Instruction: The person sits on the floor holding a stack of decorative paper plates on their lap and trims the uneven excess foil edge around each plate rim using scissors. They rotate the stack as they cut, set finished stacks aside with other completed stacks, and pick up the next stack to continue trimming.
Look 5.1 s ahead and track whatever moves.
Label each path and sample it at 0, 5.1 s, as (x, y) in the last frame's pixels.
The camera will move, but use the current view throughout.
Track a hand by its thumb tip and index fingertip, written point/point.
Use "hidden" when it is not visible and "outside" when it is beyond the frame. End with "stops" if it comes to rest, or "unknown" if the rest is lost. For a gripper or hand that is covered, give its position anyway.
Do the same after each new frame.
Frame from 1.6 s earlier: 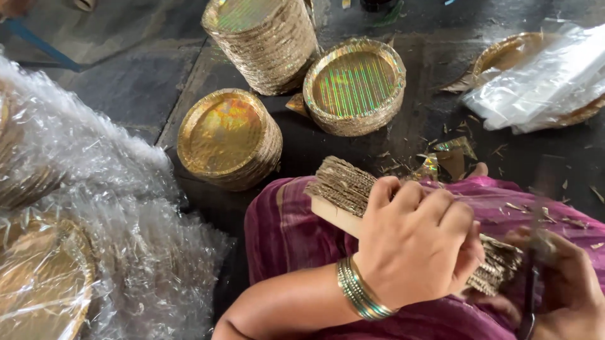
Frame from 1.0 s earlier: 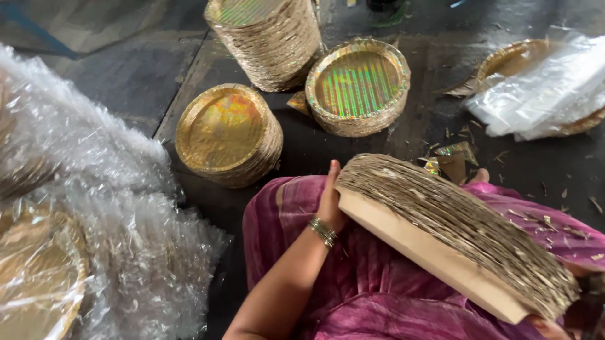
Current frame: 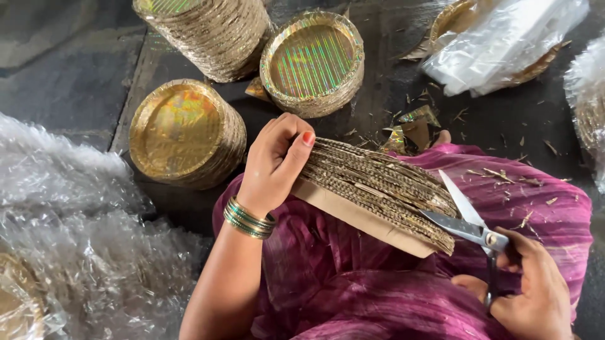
stack of gold foil paper plates: (373, 196) (181, 124)
left hand: (311, 136)/(305, 144) (234, 154)/(225, 140)

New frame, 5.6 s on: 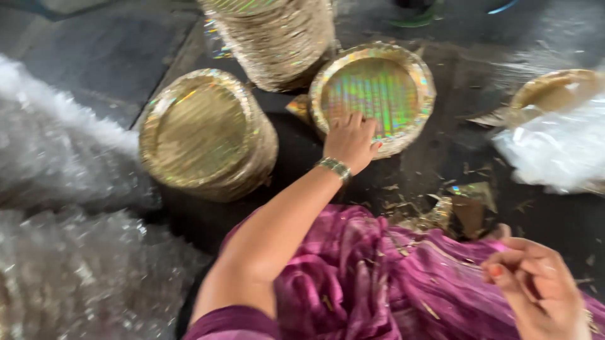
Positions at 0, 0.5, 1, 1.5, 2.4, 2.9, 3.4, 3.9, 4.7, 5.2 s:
stack of striped holographic paper plates: (372, 97) (369, 92) (396, 89) (488, 320) outside outside outside outside outside outside
gold paper plate with printed lettering: hidden hidden (412, 160) (435, 182) stops
left hand: (380, 145)/(374, 124) (383, 139)/(382, 116) (385, 106)/(366, 81) outside/(447, 299) outside outside/(366, 287) outside/(378, 261) outside/(381, 258) outside outside/(414, 257)
right hand: (502, 273)/(515, 256) (491, 262)/(494, 239) (496, 260)/(495, 240) outside/(524, 338) outside outside outside outside outside outside

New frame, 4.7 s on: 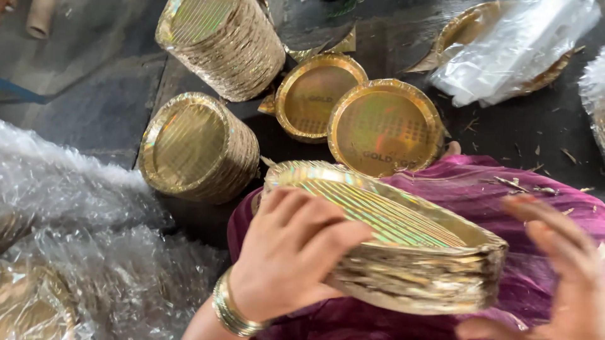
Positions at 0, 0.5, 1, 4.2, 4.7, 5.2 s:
stack of striped holographic paper plates: (388, 241) (432, 251) (437, 262) (382, 224) (393, 221) (380, 225)
left hand: (367, 278)/(367, 226) (345, 254)/(328, 153) (343, 271)/(323, 180) (282, 195)/(295, 172) (288, 147)/(308, 161) (296, 154)/(309, 162)
right hand: (465, 313)/(543, 224) (503, 294)/(568, 223) unknown

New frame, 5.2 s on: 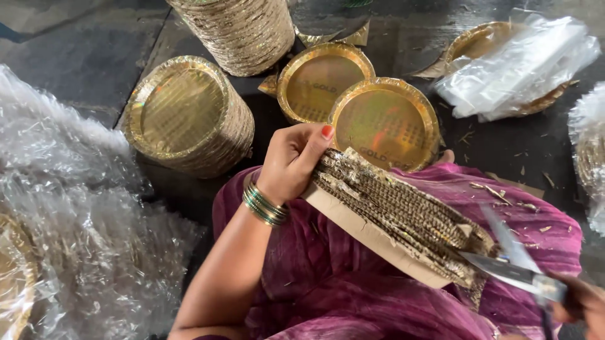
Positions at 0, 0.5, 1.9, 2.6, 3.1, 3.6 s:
stack of striped holographic paper plates: (397, 217) (399, 215) (400, 207) (398, 202) (417, 233) (423, 232)
black-handled metal scissors: (534, 280) (508, 260) (509, 274) (504, 269) (571, 289) (535, 289)
left hand: (325, 131)/(331, 144) (342, 129)/(333, 149) (335, 123)/(335, 132) (329, 121)/(330, 125) (446, 201)/(411, 201) (308, 147)/(343, 142)
right hand: (572, 281)/(576, 264) (484, 304)/(541, 252) (478, 305)/(521, 282) (474, 298)/(516, 283) (489, 318)/(555, 255) (502, 287)/(523, 238)

